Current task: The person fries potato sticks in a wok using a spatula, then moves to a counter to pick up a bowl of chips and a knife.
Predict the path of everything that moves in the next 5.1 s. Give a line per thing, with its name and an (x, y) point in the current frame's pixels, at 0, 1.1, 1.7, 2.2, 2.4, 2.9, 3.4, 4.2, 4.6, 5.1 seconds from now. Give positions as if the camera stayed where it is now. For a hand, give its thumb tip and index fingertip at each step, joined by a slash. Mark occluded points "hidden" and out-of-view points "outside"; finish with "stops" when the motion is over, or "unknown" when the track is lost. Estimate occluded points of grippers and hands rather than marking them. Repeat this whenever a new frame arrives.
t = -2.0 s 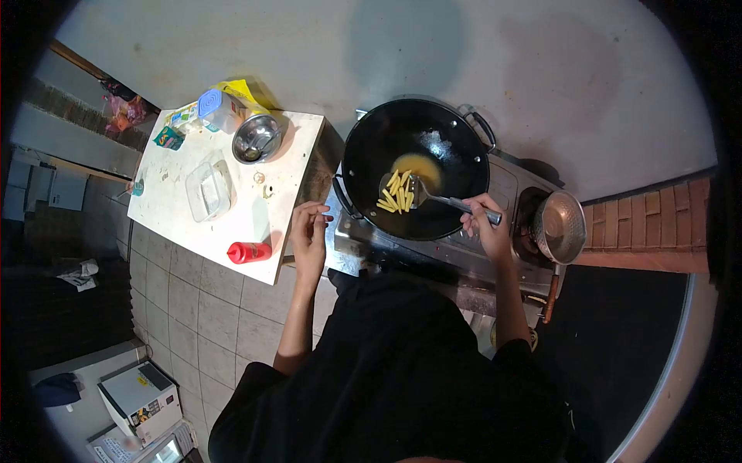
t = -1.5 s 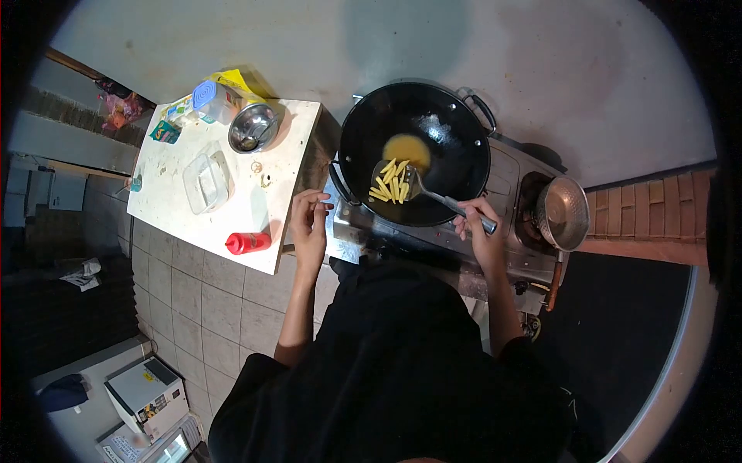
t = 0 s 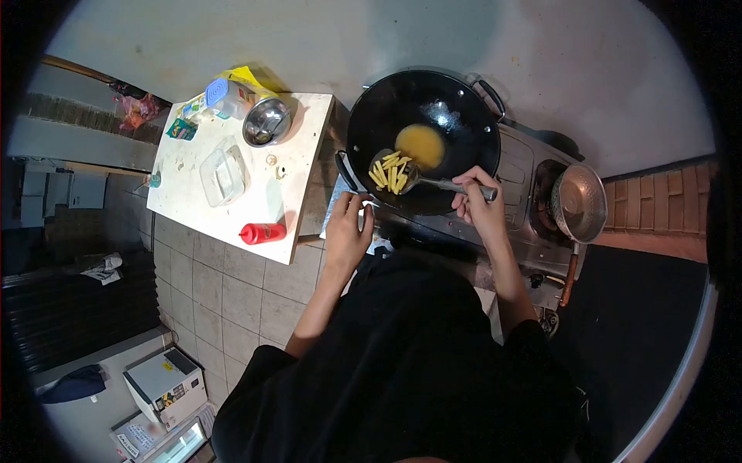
metal spatula with grey handle: (436, 183) (446, 192) (449, 192) (449, 191) (449, 191) (448, 189) (445, 189) (441, 192) stops
left hand: (369, 208)/(368, 201) (361, 150)/(369, 139) (409, 144)/(417, 150) (399, 135)/(413, 139) (400, 144)/(415, 149) (404, 153)/(421, 162) (397, 139)/(409, 125) (356, 215)/(346, 201) (373, 225)/(361, 201) (379, 223)/(375, 198)
right hand: (467, 178)/(456, 184) (483, 190)/(471, 198) (481, 193)/(470, 199) (480, 193)/(470, 198) (479, 191)/(469, 197) (479, 190)/(468, 196) (478, 188)/(468, 196) (474, 194)/(464, 202) stops

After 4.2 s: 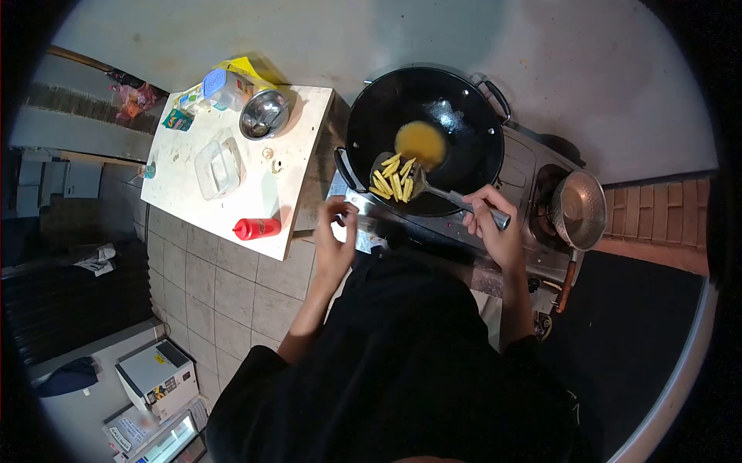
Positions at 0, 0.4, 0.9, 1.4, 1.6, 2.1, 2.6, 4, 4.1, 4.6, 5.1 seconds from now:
metal spatula with grey handle: (444, 194) (447, 197) (446, 199) (447, 192) (448, 190) (458, 190) (439, 193) (472, 199) (472, 200) (458, 204) (452, 204)
bunch of potato sticks: (394, 178) (395, 183) (395, 187) (395, 186) (396, 184) (405, 178) (394, 163) (425, 177) (425, 180) (411, 189) (406, 189)
black stove knob: hidden hidden hidden hidden hidden hidden (375, 235) (393, 240) stops
left hand: (354, 215)/(344, 200) (372, 225)/(361, 201) (378, 223)/(375, 198) (361, 220)/(356, 200) (360, 223)/(353, 204) (324, 213)/(327, 208) (304, 209)/(300, 223) (399, 247)/(386, 247) (397, 249)/(384, 243) (366, 252)/(354, 257) (354, 241)/(351, 250)
right hand: (478, 198)/(467, 206) (482, 201)/(471, 209) (483, 202)/(472, 209) (489, 187)/(476, 193) (490, 185)/(477, 189) (502, 189)/(489, 195) (482, 211)/(469, 215) (512, 207)/(498, 210) (510, 209)/(497, 212) (491, 209)/(480, 212) (485, 214)/(476, 218)

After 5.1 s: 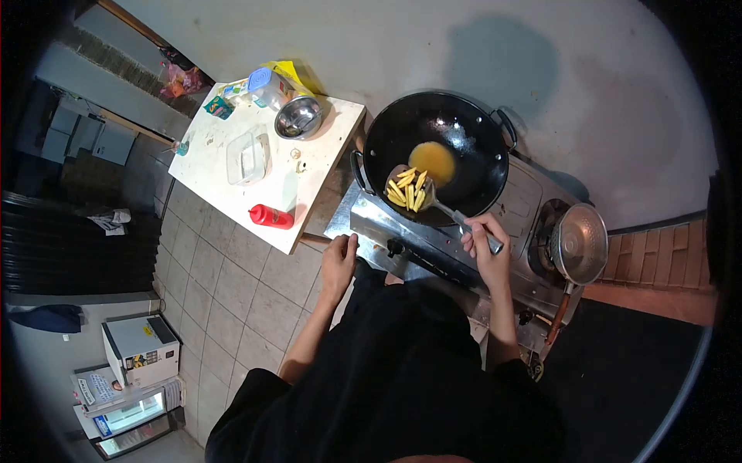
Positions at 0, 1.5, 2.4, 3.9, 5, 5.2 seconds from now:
metal spatula with grey handle: (446, 210) (446, 216) (457, 209) (473, 213) (465, 211) (452, 213)
bunch of potato sticks: (407, 190) (410, 188) (418, 190) (431, 196) (422, 198) (413, 196)
left hand: (356, 238)/(352, 247) (350, 256)/(365, 242) (353, 255)/(366, 241) (346, 258)/(361, 245) (336, 257)/(348, 243) (337, 257)/(350, 242)
right hand: (476, 223)/(468, 227) (470, 240)/(463, 238) (488, 222)/(480, 226) (507, 230)/(501, 234) (496, 223)/(490, 226) (483, 230)/(476, 230)

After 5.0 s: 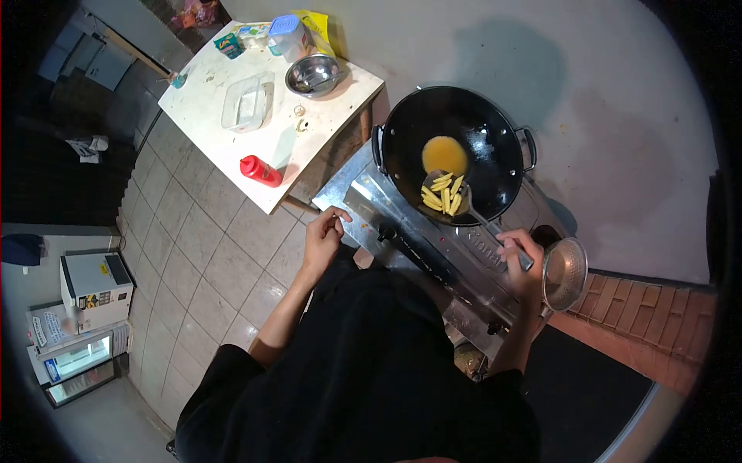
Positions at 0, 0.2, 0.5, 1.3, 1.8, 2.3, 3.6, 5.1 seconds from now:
metal spatula with grey handle: (482, 220) (469, 218) (469, 224) (471, 226) (465, 218) (458, 219) (460, 221) (468, 229)
bunch of potato sticks: (443, 194) (435, 190) (440, 192) (449, 193) (437, 190) (429, 186) (434, 190) (439, 197)
left hand: (332, 233)/(349, 221) (334, 233)/(352, 220) (345, 233)/(364, 222) (363, 245)/(382, 235) (364, 236)/(384, 226) (363, 244)/(384, 235) (354, 247)/(373, 237) (354, 249)/(373, 240)
right hand: (510, 240)/(503, 241) (495, 243)/(489, 241) (487, 248)/(482, 245) (486, 248)/(481, 245) (485, 241)/(480, 240) (476, 243)/(472, 241) (477, 246)/(473, 246) (488, 252)/(484, 252)

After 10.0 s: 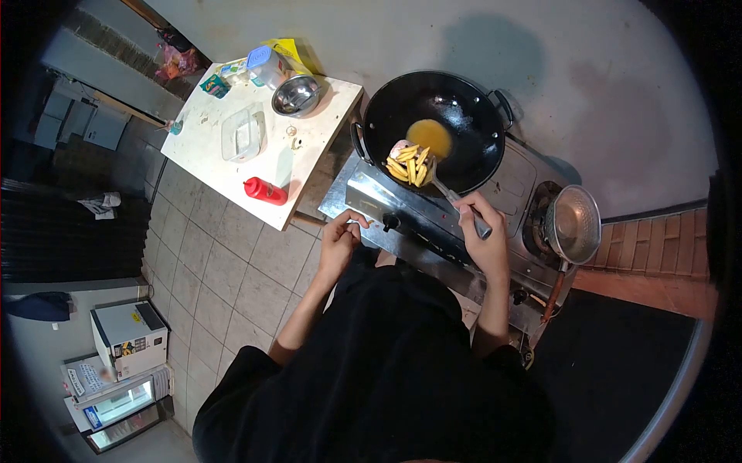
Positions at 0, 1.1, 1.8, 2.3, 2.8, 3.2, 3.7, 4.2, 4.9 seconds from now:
metal spatula with grey handle: (444, 190) (441, 185) (483, 164) (480, 155) (470, 151) (451, 160) (442, 173) (430, 175) (416, 181)
bunch of potato sticks: (409, 164) (404, 161) (442, 140) (445, 139) (439, 143) (416, 153) (407, 153) (401, 148) (394, 146)
right hand: (465, 209)/(463, 209) (461, 200)/(457, 204) (514, 176)/(502, 176) (503, 159)/(493, 160) (488, 151)/(481, 155) (473, 165)/(467, 169) (465, 184)/(457, 187) (446, 200)/(443, 199) (427, 214)/(423, 211)

